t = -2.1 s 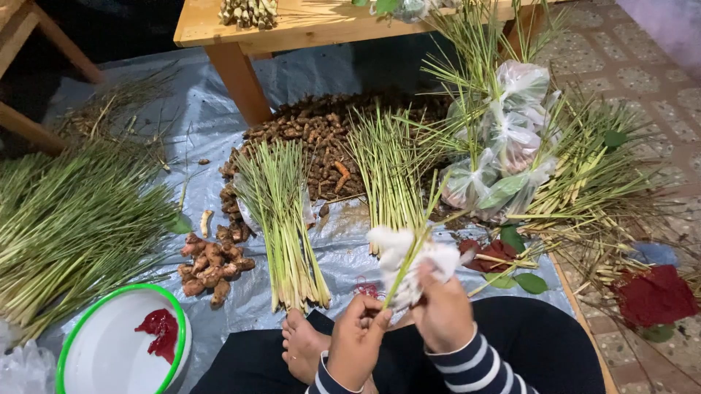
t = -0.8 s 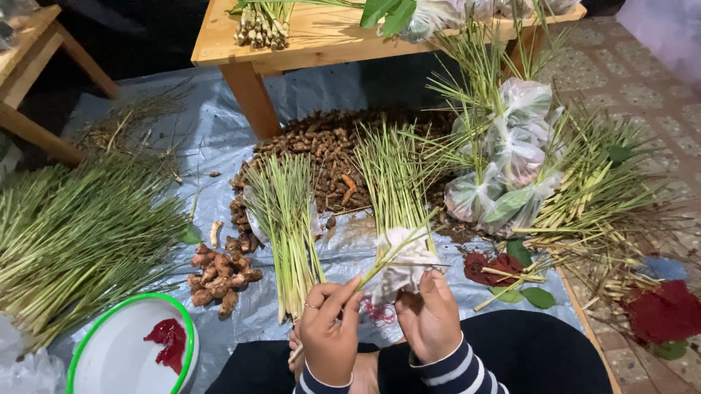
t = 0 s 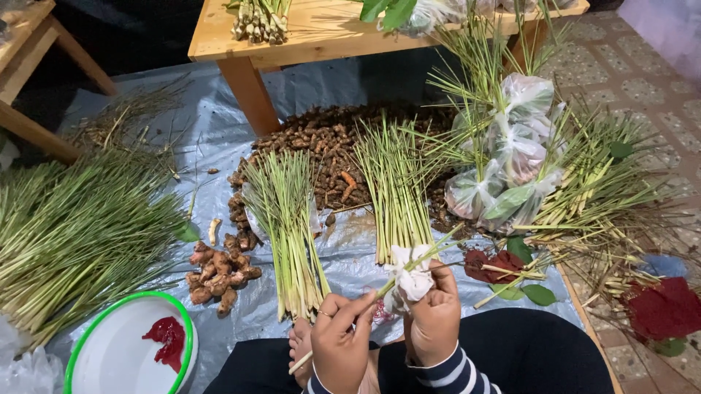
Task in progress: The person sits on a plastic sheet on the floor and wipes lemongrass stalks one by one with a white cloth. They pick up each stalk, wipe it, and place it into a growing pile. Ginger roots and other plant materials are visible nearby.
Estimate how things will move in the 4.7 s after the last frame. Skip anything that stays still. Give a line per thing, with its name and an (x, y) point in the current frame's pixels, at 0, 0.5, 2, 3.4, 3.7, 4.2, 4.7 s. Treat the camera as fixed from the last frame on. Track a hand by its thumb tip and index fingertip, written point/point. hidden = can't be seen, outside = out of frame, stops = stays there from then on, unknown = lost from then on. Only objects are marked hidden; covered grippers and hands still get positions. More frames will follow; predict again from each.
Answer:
white cloth: (410, 275) (418, 274) (424, 266) (399, 279) (407, 274) (474, 252) (438, 247)
lemongrass stalk: (377, 293) (377, 298) (362, 293) (360, 299) (359, 306) (334, 293) (341, 285)
left hand: (372, 308)/(371, 288) (372, 310)/(372, 290) (357, 303)/(359, 294) (365, 306)/(367, 295) (360, 310)/(372, 299) (336, 299)/(338, 289) (341, 293)/(343, 284)
right hand: (404, 284)/(424, 263) (416, 282)/(435, 256) (424, 281)/(424, 247) (409, 293)/(414, 251) (402, 283)/(417, 260) (505, 241)/(487, 222) (479, 242)/(452, 214)

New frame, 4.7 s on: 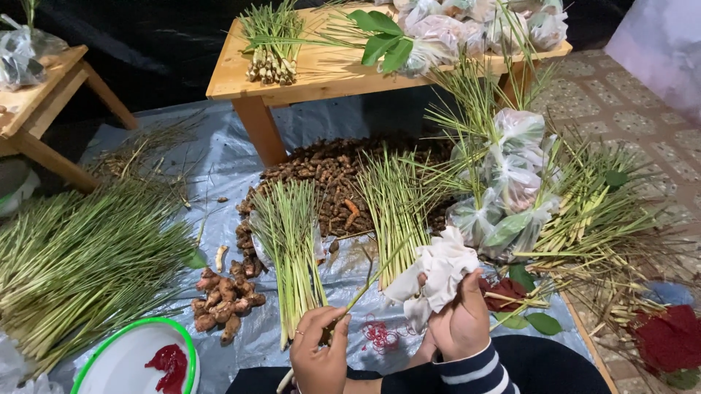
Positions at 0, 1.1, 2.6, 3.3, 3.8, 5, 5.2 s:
white cloth: (438, 274) (435, 284) (418, 276) (479, 256) (363, 270) (369, 253) (375, 241)
lemongrass stalk: (344, 311) (374, 320) (369, 317) (345, 313) (359, 266) (375, 260) (378, 254)
left hand: (345, 319)/(346, 310) (369, 328)/(374, 323) (369, 325)/(368, 316) (347, 323)/(350, 312) (360, 289)/(357, 276) (362, 338)/(370, 339) (362, 336)/(372, 338)
right hand: (477, 269)/(451, 242) (429, 288)/(436, 278) (412, 278)/(416, 272) (527, 237)/(497, 221) (372, 269)/(358, 254) (371, 240)/(363, 248) (379, 224)/(377, 231)

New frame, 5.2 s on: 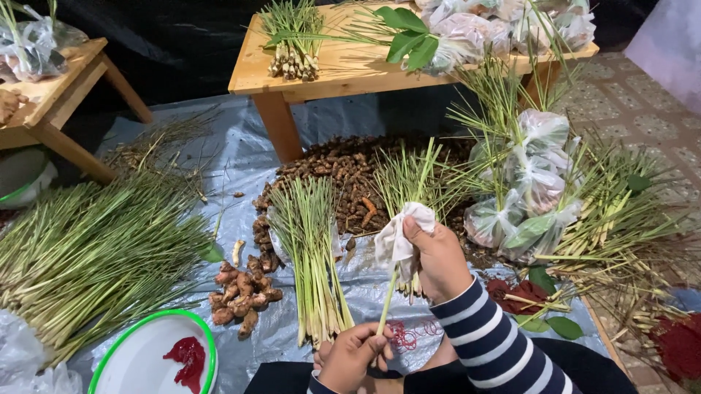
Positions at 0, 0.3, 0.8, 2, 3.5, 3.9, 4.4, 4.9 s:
white cloth: (402, 238) (412, 222) (417, 226) (342, 322) (473, 269) (500, 264) (488, 263) (513, 252)
lemongrass stalk: (401, 252) (409, 240) (413, 247) (257, 314) (310, 261) hidden hidden hidden
left hand: (385, 333)/(394, 335) (390, 333)/(393, 312) (392, 339)/(392, 340) (311, 318)/(322, 318) (316, 268)/(308, 251) (323, 272)/(314, 258) (335, 262)/(336, 265) (429, 271)/(429, 276)
right hand: (406, 220)/(404, 227) (418, 209)/(411, 224) (420, 211)/(412, 217) (334, 335)/(341, 307) (489, 260)/(492, 254) (519, 247)/(538, 246) (514, 253)/(517, 246) (528, 251)/(533, 244)

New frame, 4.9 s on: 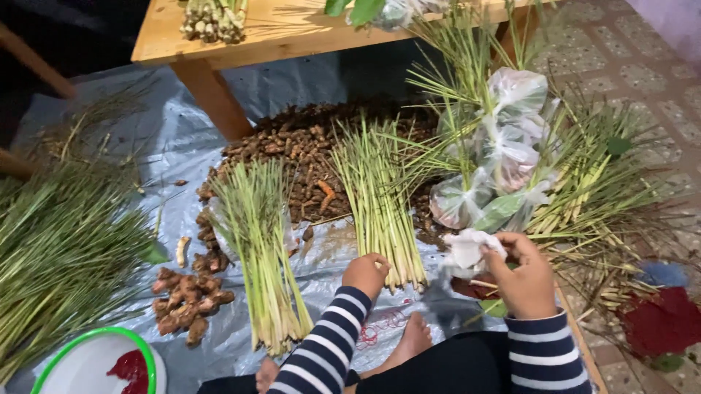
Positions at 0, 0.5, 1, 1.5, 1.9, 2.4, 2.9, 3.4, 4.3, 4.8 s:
white cloth: (471, 251) (475, 254) (474, 245) (474, 254) (413, 294) (350, 316) (367, 316) (330, 327) (337, 324) (316, 334)
lemongrass stalk: hidden hidden (403, 226) (362, 300) (295, 242) (286, 233) (229, 267) (231, 248) (214, 291) (202, 306)
left hand: (387, 265)/(387, 269) (428, 267)/(408, 266) (414, 291)/(412, 289) (358, 385)/(374, 384) (337, 350)/(337, 308) (332, 327)/(328, 296) (303, 327)/(293, 299) (318, 331)/(305, 304) (311, 332)/(310, 314) (290, 320)/(288, 309)
right hand: (487, 250)/(492, 241) (491, 238)/(494, 237) (491, 234)/(493, 236) (493, 239)/(495, 243) (439, 279)/(437, 278) (371, 310)/(365, 300) (395, 299)/(385, 286) (322, 342)/(341, 343) (342, 319)/(340, 343) (317, 355)/(311, 341)

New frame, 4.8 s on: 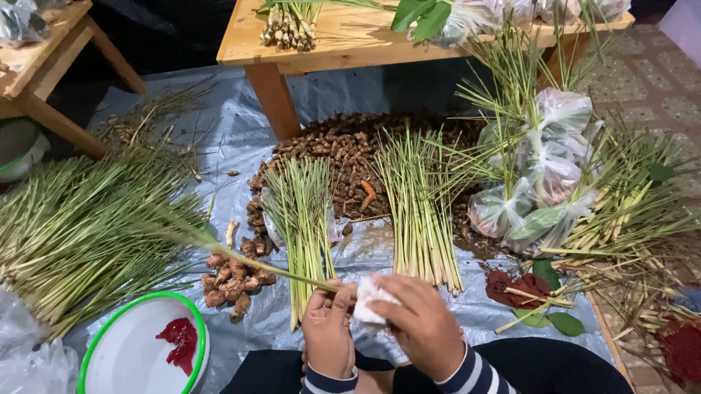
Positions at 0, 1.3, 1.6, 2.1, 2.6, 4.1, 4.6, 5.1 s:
white cloth: (373, 300) (399, 288) (387, 298) (384, 283) (359, 316) (381, 334) (387, 343) (382, 355)
lemongrass stalk: (268, 268) (302, 259) (299, 261) (291, 262) (299, 280) (276, 263) (290, 266) (286, 269)
left hand: (344, 290)/(342, 282) (365, 308)/(366, 300) (367, 314)/(366, 307) (355, 304)/(353, 295) (354, 306)/(347, 294) (319, 292)/(321, 282) (334, 297)/(336, 287) (326, 297)/(327, 288)
right hand: (372, 320)/(370, 304) (401, 285)/(390, 257) (394, 297)/(388, 270) (398, 281)/(390, 278) (343, 334)/(350, 294) (371, 343)/(379, 327) (374, 341)/(381, 321) (370, 350)/(377, 350)

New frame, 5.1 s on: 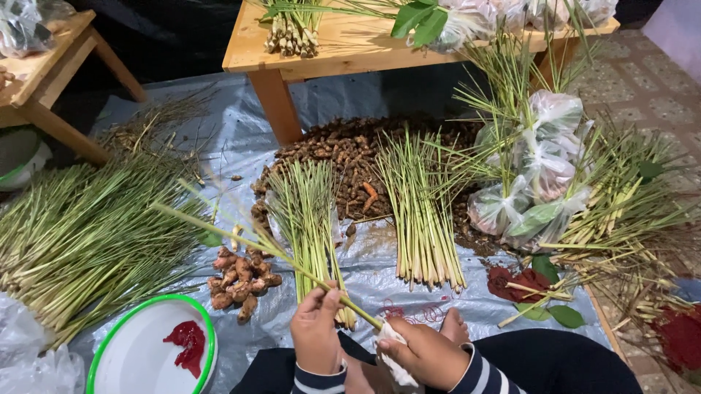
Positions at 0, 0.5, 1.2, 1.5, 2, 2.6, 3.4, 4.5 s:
white cloth: (392, 348) (402, 298) (407, 296) (405, 296) (405, 293) (416, 276) (437, 274) (419, 285)
lemongrass stalk: (296, 266) (425, 180) (417, 184) (430, 179) (442, 192) (462, 200) (472, 207) (454, 219)
left hand: (336, 293)/(337, 284) (359, 304)/(365, 323) (406, 312)/(403, 308) (403, 307)/(398, 307) (410, 321)/(403, 312) (420, 323)/(419, 313) (435, 345)/(435, 338) (418, 330)/(418, 316)
right hand: (380, 342)/(387, 344) (418, 271)/(402, 291) (420, 279)/(421, 276) (419, 279)/(398, 280) (417, 278)/(410, 269) (439, 252)/(411, 262) (448, 256)/(430, 266) (429, 267)/(417, 257)

